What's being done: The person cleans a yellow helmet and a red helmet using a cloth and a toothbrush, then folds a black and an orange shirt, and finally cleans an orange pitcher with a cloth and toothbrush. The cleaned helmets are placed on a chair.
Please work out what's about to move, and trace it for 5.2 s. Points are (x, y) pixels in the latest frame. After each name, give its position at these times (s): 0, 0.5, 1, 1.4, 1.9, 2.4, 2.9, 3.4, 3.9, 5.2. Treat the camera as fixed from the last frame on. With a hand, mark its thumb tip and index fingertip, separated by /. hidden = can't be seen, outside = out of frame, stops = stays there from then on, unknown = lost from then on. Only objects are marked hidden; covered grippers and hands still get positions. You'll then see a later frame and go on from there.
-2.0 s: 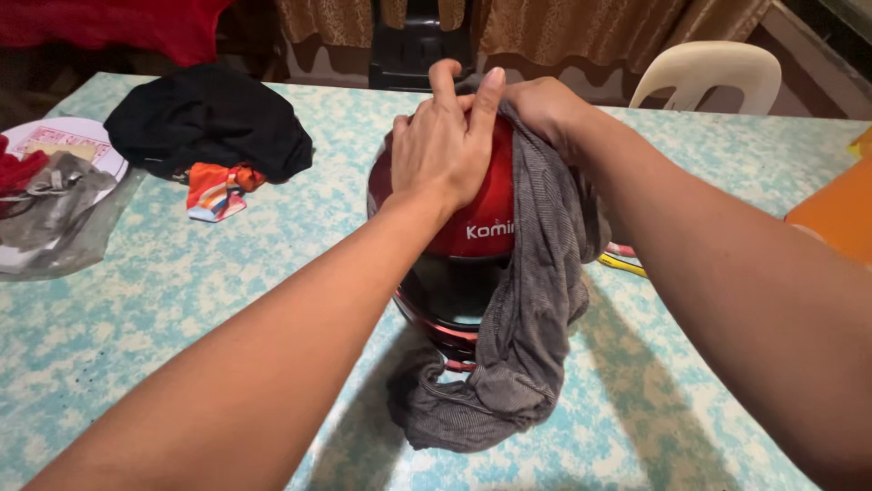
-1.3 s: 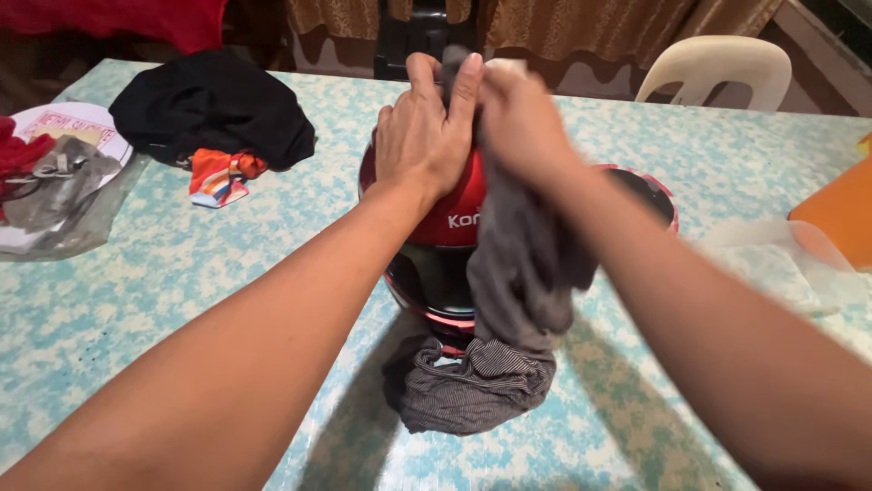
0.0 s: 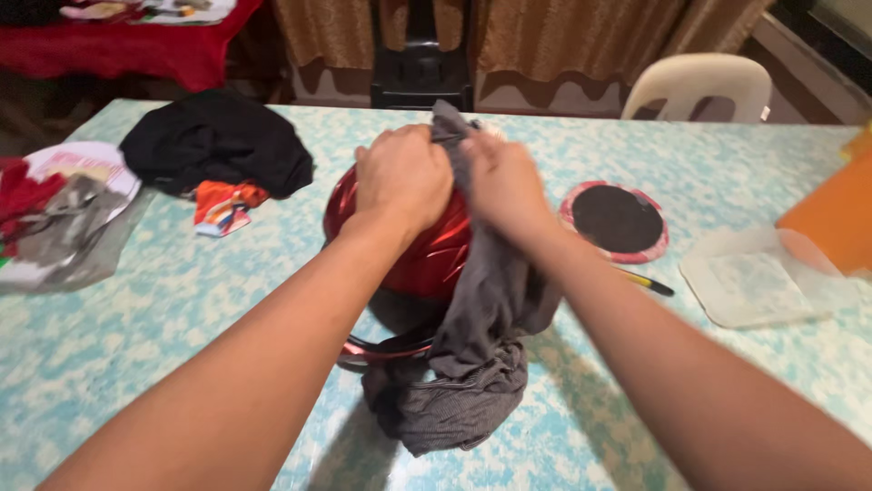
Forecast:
red helmet: (425, 252) (417, 270) (423, 254) (412, 249) (401, 250) (402, 257) (433, 243) (399, 241) (446, 249) (445, 255)
grey cloth: (484, 307) (460, 327) (487, 308) (491, 311) (448, 331) (458, 382) (522, 309) (463, 303) (553, 285) (553, 261)
left hand: (431, 144)/(426, 147) (434, 146)/(428, 153) (427, 136)/(421, 149) (419, 136)/(420, 136) (418, 127)/(412, 136) (408, 143)/(384, 131) (427, 179)/(385, 132) (437, 162)/(431, 113) (403, 225)/(395, 173) (425, 234)/(355, 156)
right hand: (471, 149)/(469, 141) (478, 213)/(482, 204) (485, 152)/(477, 174) (493, 166)/(475, 170) (449, 198)/(456, 181) (441, 197)/(448, 180) (495, 147)/(500, 149) (416, 298)/(467, 257) (547, 171)/(555, 200) (571, 168)/(531, 182)

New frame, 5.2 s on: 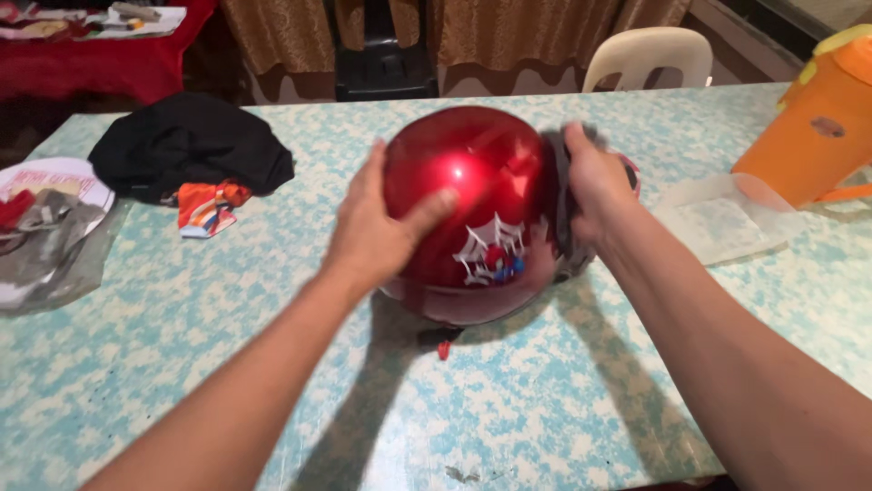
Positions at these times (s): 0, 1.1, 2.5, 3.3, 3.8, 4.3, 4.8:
red helmet: (470, 218) (422, 183) (406, 187) (355, 215) (385, 232) (396, 245) (391, 222)
grey cloth: (565, 211) (444, 76) (464, 179) (393, 106) (427, 217) (479, 223) (445, 212)
left hand: (461, 193)/(375, 134) (415, 98)/(342, 106) (375, 137)/(328, 120) (302, 97)/(291, 131) (339, 129)/(338, 172) (374, 142)/(373, 191) (359, 106)/(359, 148)
right hand: (573, 122)/(535, 142) (478, 85)/(477, 117) (430, 84)/(453, 105) (462, 43)/(457, 100) (394, 85)/(389, 138) (425, 110)/(422, 142) (411, 106)/(431, 140)

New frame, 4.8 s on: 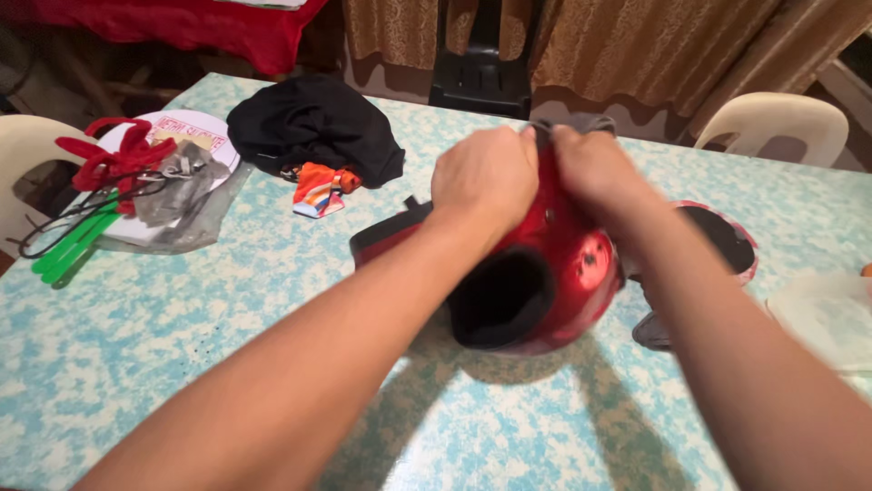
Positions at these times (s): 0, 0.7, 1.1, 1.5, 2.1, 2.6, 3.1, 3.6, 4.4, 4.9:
red helmet: (525, 245) (506, 254) (456, 252) (488, 246) (529, 247) (533, 257) (511, 222) (563, 231) (571, 235) (545, 246)
grey cloth: (629, 259) (615, 254) (576, 283) (581, 124) (653, 283) (653, 277) (609, 309) (601, 328) stops
yellow and black toothbrush: hidden hidden (696, 255) (696, 255) (696, 255) (696, 255) (696, 255) (689, 244) outside (861, 352)
left hand: (530, 128)/(508, 166) (515, 158)/(474, 200) (417, 137)/(397, 162) (499, 118)/(469, 153) (531, 148)/(504, 191) (546, 137)/(527, 184) (530, 98)/(503, 147) (615, 111)/(574, 145) (622, 145)/(552, 151) (570, 97)/(518, 164)
right hand: (559, 133)/(563, 169) (552, 142)/(555, 175) (540, 192)/(516, 212) (515, 133)/(531, 179) (599, 147)/(590, 174) (585, 124)/(574, 143) (631, 239)/(622, 272) (666, 269)/(674, 258) outside (847, 376)/(856, 360)

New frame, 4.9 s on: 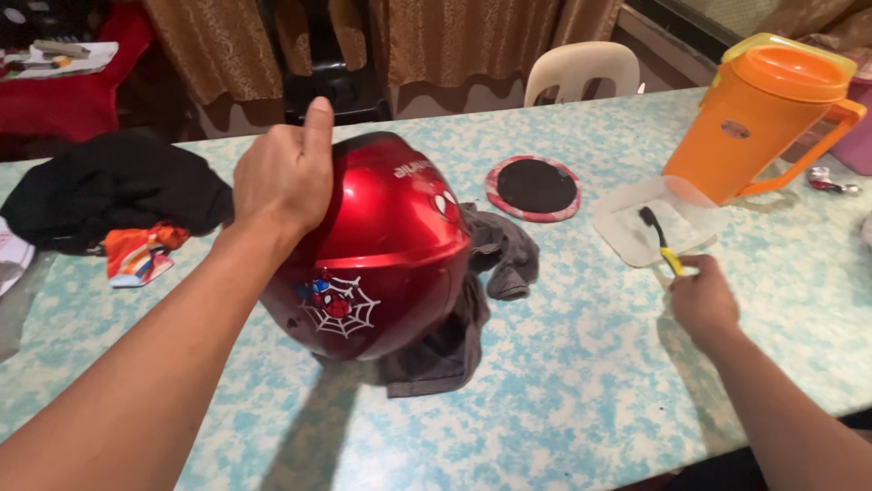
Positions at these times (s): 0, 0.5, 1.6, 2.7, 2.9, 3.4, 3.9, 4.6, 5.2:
red helmet: (365, 245) (345, 271) (312, 291) (312, 281) (317, 269) (314, 241) (338, 246) (319, 276) (321, 284)
grey cloth: (466, 307) (466, 307) (466, 307) (466, 307) (466, 307) (466, 307) (441, 213) (281, 182) (270, 174)
yellow and black toothbrush: (668, 252) (367, 201) (352, 221) (374, 206) (444, 199) (658, 219) (627, 234) stops
left hand: (324, 102)/(316, 175) (323, 140)/(322, 200) (297, 142)/(309, 212) (241, 137)/(265, 215) (263, 123)/(280, 186) (310, 132)/(300, 159) (316, 125)/(300, 164) (277, 132)/(300, 171) (286, 146)/(310, 187)
right hand: (680, 274)/(685, 257) (474, 204)/(483, 232) (440, 213)/(450, 231) (435, 205)/(436, 224) (497, 192)/(484, 205) (665, 214)/(668, 200) (471, 127)/(459, 136) (354, 156)/(352, 136) (337, 150)/(355, 143)

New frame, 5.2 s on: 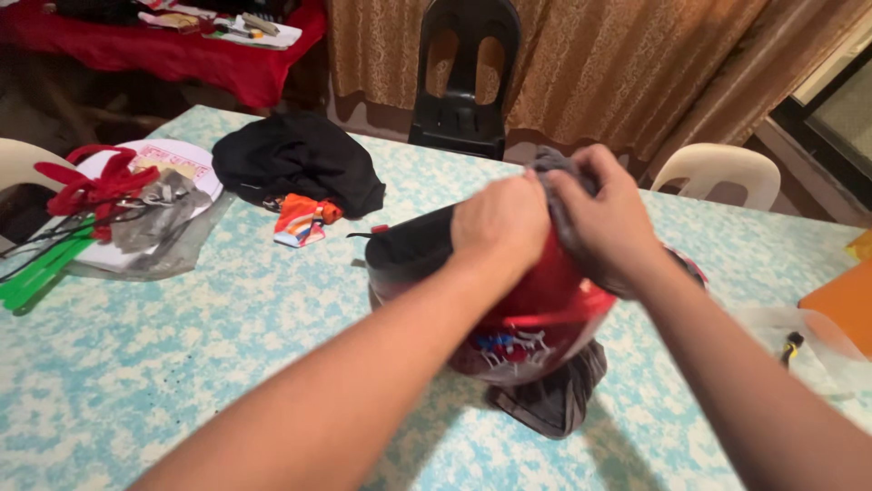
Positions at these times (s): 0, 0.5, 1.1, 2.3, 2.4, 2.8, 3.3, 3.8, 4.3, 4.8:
red helmet: (511, 300) (511, 293) (512, 295) (460, 287) (463, 290) (491, 290) (489, 289) (494, 294) (483, 302) (487, 304)
grey cloth: (561, 198) (560, 198) (562, 216) (519, 239) (527, 240) (520, 205) (515, 217) (533, 213) (508, 226) (512, 237)
left hand: (534, 171)/(524, 210) (529, 161)/(521, 200) (533, 160)/(523, 201) (502, 145)/(478, 177) (506, 152)/(474, 187) (492, 157)/(468, 203) (447, 183)/(439, 222) (495, 191)/(454, 212) (491, 183)/(459, 205) (483, 173)/(467, 196)
right hand: (557, 184)/(569, 182) (560, 194)/(572, 184) (557, 172)/(566, 167) (524, 191)/(535, 186) (528, 188)/(541, 186) (531, 198)/(548, 186) (527, 204)/(542, 193) (546, 211)/(546, 193) (519, 215)/(522, 186) (533, 228)/(531, 204)

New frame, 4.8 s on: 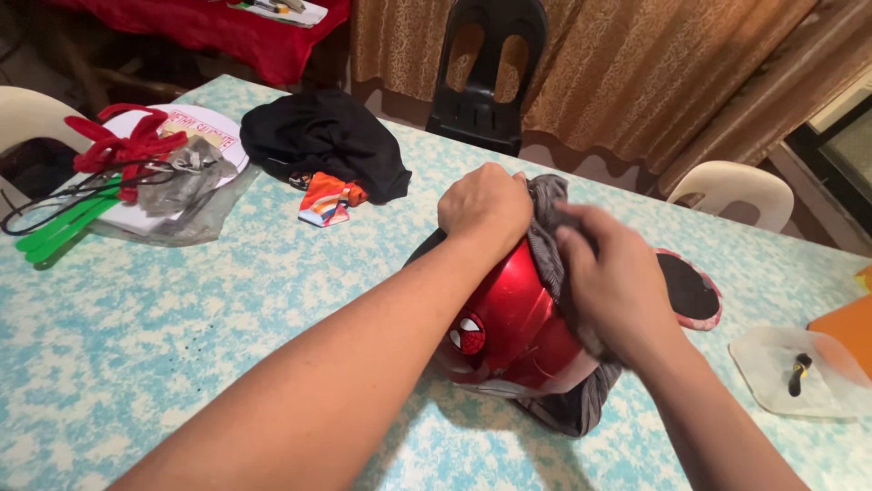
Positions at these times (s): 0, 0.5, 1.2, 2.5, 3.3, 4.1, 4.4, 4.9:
red helmet: (511, 303) (515, 302) (520, 311) (529, 319) (495, 305) (534, 301) (525, 311) (530, 272)
grey cloth: (549, 239) (547, 228) (567, 230) (574, 257) (610, 339) (625, 285) (567, 237) (649, 279)
left hand: (521, 174)/(501, 195) (511, 191)/(505, 199) (548, 206)/(535, 212) (535, 208)/(504, 237) (484, 220)/(461, 239) (541, 195)/(501, 236) (537, 192)/(496, 233) (564, 149)/(523, 183)
right hand: (568, 233)/(567, 209) (550, 200)/(550, 184) (576, 222)/(575, 202) (583, 187)/(578, 170) (642, 305)/(634, 283) (624, 184)/(609, 178) (606, 197)/(609, 180) (634, 141)/(611, 162)

